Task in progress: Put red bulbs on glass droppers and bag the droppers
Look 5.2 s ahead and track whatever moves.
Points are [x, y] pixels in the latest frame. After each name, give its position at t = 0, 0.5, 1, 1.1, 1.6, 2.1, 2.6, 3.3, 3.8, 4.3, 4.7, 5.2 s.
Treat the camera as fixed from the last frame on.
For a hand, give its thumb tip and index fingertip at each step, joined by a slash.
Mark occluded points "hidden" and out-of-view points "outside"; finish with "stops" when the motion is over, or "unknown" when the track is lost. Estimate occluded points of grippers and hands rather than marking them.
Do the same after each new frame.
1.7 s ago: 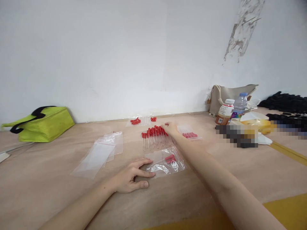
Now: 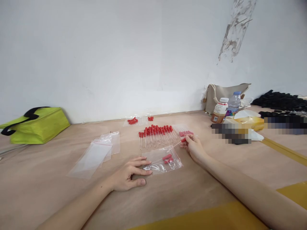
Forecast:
glass dropper with red bulb: [178, 144] [164, 158] [161, 157] [162, 156] [162, 156] [162, 156] [162, 156] [162, 156] hidden hidden hidden hidden
glass dropper with red bulb: hidden hidden hidden hidden [173, 132] [176, 136] [182, 142] [172, 149] [165, 154] [161, 156] stops
left hand: [145, 184]/[153, 173] [145, 184]/[153, 174] [145, 185]/[153, 174] [145, 185]/[153, 174] [145, 186]/[153, 173] [145, 186]/[153, 166] [145, 186]/[153, 167] [145, 186]/[153, 166] [145, 185]/[153, 166] [146, 185]/[154, 167] [146, 185]/[154, 165] [145, 186]/[153, 164]
right hand: [184, 135]/[186, 137] [171, 153]/[172, 152] [172, 149]/[172, 149] [175, 143]/[175, 143] [170, 129]/[173, 126] unknown

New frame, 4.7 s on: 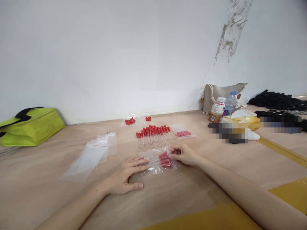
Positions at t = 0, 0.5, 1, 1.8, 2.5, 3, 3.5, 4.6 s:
glass dropper with red bulb: hidden [173, 132] [177, 136] [178, 144] [164, 152] [162, 151] [160, 152] [157, 152]
right hand: [170, 156]/[172, 157] [172, 133]/[172, 130] [175, 133]/[179, 125] [176, 141]/[182, 136] [168, 151]/[170, 149] [166, 152]/[165, 150] [166, 150]/[167, 150] [172, 154]/[161, 151]

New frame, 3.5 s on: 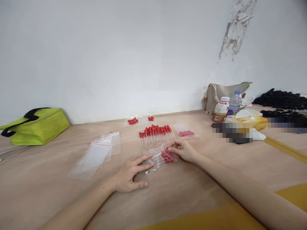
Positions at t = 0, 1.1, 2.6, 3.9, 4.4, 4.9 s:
clear zip bag: [158, 159] [160, 158] [162, 159] [185, 131] stops
clear zip bag: [91, 161] [91, 161] [91, 161] [91, 157] [148, 166] [147, 165]
glass dropper with red bulb: hidden hidden hidden hidden [162, 133] [168, 137]
left hand: [148, 186]/[155, 164] [148, 186]/[155, 163] [147, 185]/[155, 162] [102, 154]/[104, 160] [151, 176]/[155, 163] [146, 175]/[151, 162]
right hand: [169, 149]/[170, 149] [175, 153]/[164, 150] [169, 148]/[174, 151] [189, 134]/[195, 130] [160, 134]/[162, 136] unknown

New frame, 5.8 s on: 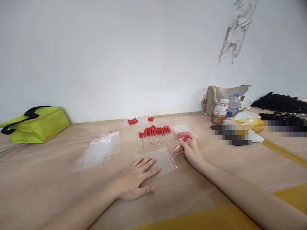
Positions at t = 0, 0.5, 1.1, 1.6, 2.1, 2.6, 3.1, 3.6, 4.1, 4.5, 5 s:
clear zip bag: hidden hidden [156, 162] [161, 161] [162, 163] [161, 163] [160, 162] [162, 162] stops
glass dropper with red bulb: [180, 144] [171, 154] [167, 159] [165, 160] [165, 164] stops
glass dropper with red bulb: hidden hidden hidden hidden hidden [174, 132] [171, 132] [186, 144] [174, 153] [166, 162] [164, 161]
right hand: [180, 139]/[185, 136] [176, 150]/[178, 148] [174, 159]/[172, 155] [174, 159]/[167, 159] [178, 152]/[177, 151] [170, 133]/[170, 131] [166, 130]/[168, 128] [185, 140]/[191, 133] [179, 150]/[182, 148] [176, 160]/[172, 157] [174, 134]/[174, 134]

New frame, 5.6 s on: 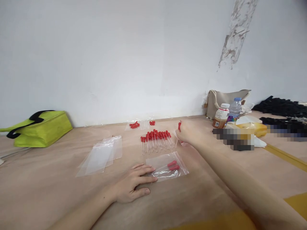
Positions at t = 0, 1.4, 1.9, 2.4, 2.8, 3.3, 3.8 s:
glass dropper with red bulb: [178, 132] [166, 163] stops
glass dropper with red bulb: hidden hidden [173, 136] [181, 140] [189, 145] [186, 148] [185, 149]
right hand: [176, 132]/[176, 126] [175, 158]/[176, 162] [172, 137]/[171, 134] unknown

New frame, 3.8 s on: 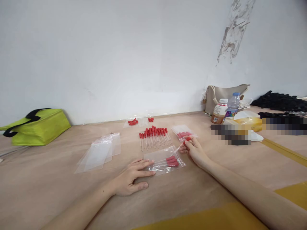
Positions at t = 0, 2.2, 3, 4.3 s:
glass dropper with red bulb: [182, 144] [163, 158] [163, 158] hidden
glass dropper with red bulb: hidden [182, 131] [182, 144] [163, 156]
right hand: [183, 141]/[185, 139] [179, 130]/[181, 121] [180, 141]/[186, 136] [172, 147]/[172, 149]

